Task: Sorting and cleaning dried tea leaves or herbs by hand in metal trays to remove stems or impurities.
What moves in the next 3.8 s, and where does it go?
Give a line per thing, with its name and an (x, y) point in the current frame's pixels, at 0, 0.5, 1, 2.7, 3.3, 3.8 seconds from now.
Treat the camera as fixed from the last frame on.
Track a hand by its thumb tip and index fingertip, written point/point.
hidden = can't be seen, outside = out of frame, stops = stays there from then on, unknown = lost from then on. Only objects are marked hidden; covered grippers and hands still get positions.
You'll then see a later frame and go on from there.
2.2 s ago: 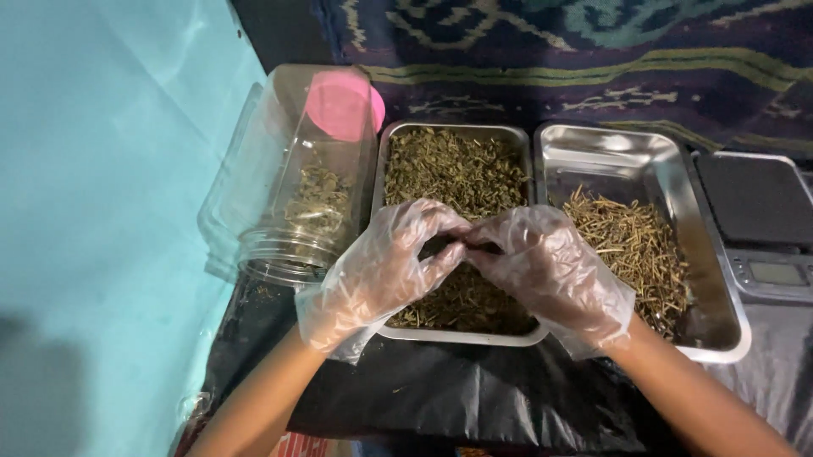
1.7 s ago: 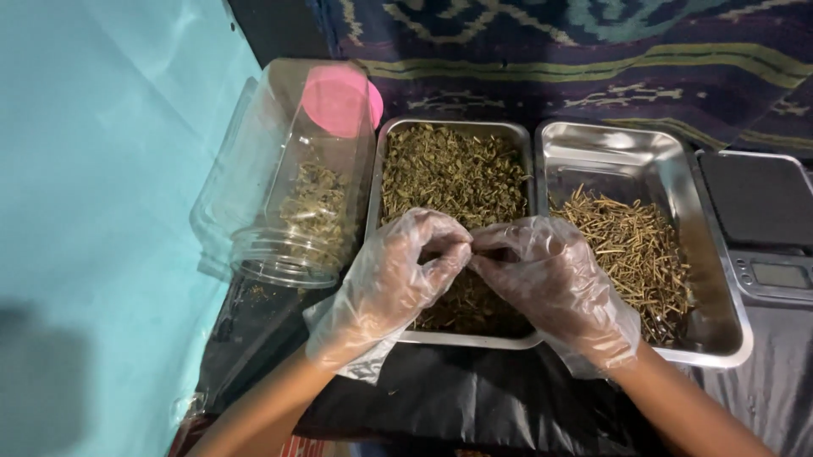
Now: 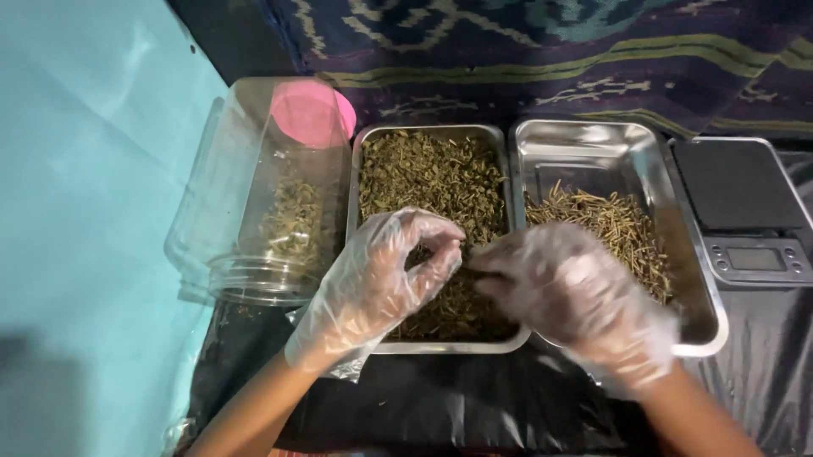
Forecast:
small dried leaf sprig: hidden (465, 248) (465, 276) hidden hidden hidden
left hand: (457, 248)/(457, 231) (455, 251)/(456, 236) (448, 278)/(454, 266) (447, 218)/(457, 209) (478, 238)/(461, 222) (480, 249)/(475, 231)
right hand: (500, 280)/(505, 267) (532, 251)/(501, 242) (532, 244)/(507, 244) (483, 203)/(509, 210) (489, 232)/(485, 235) (523, 227)/(521, 234)

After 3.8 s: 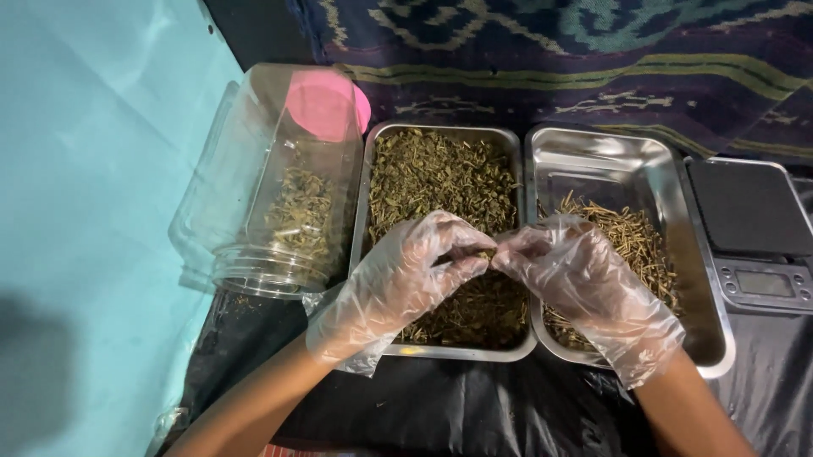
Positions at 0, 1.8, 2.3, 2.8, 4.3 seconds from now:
left hand: (492, 264)/(487, 245) (307, 276)/(295, 272) (267, 280)/(307, 210) (279, 223)/(314, 186) (463, 222)/(480, 214)
right hand: (533, 242)/(530, 249) (498, 259)/(494, 261) (495, 268)/(482, 265) (492, 268)/(480, 265) (534, 269)/(514, 251)

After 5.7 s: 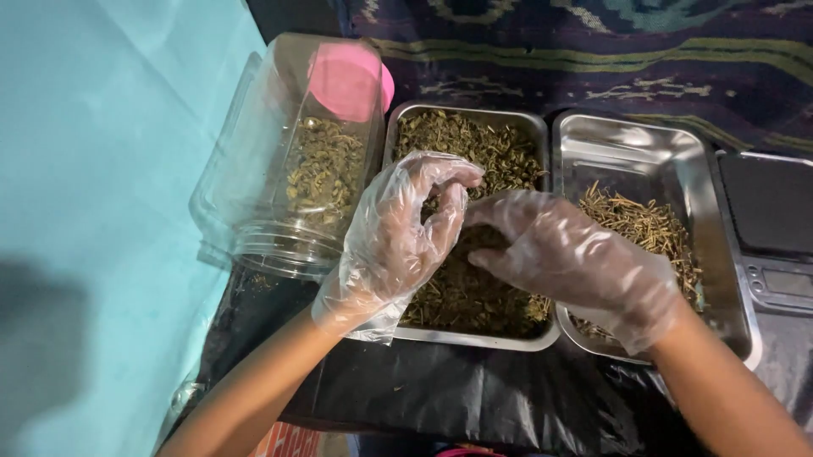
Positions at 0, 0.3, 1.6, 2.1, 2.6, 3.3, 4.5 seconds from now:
left hand: (454, 184)/(475, 173) (450, 186)/(471, 175) (488, 218)/(485, 215) (478, 203)/(484, 196) (478, 204)/(486, 195) (476, 209)/(486, 201) (480, 215)/(483, 204)
right hand: (477, 257)/(472, 212) (527, 197)/(554, 192) (616, 169)/(602, 198) (582, 200)/(529, 173) (552, 221)/(563, 229) (557, 206)/(552, 190) (598, 241)/(551, 231)

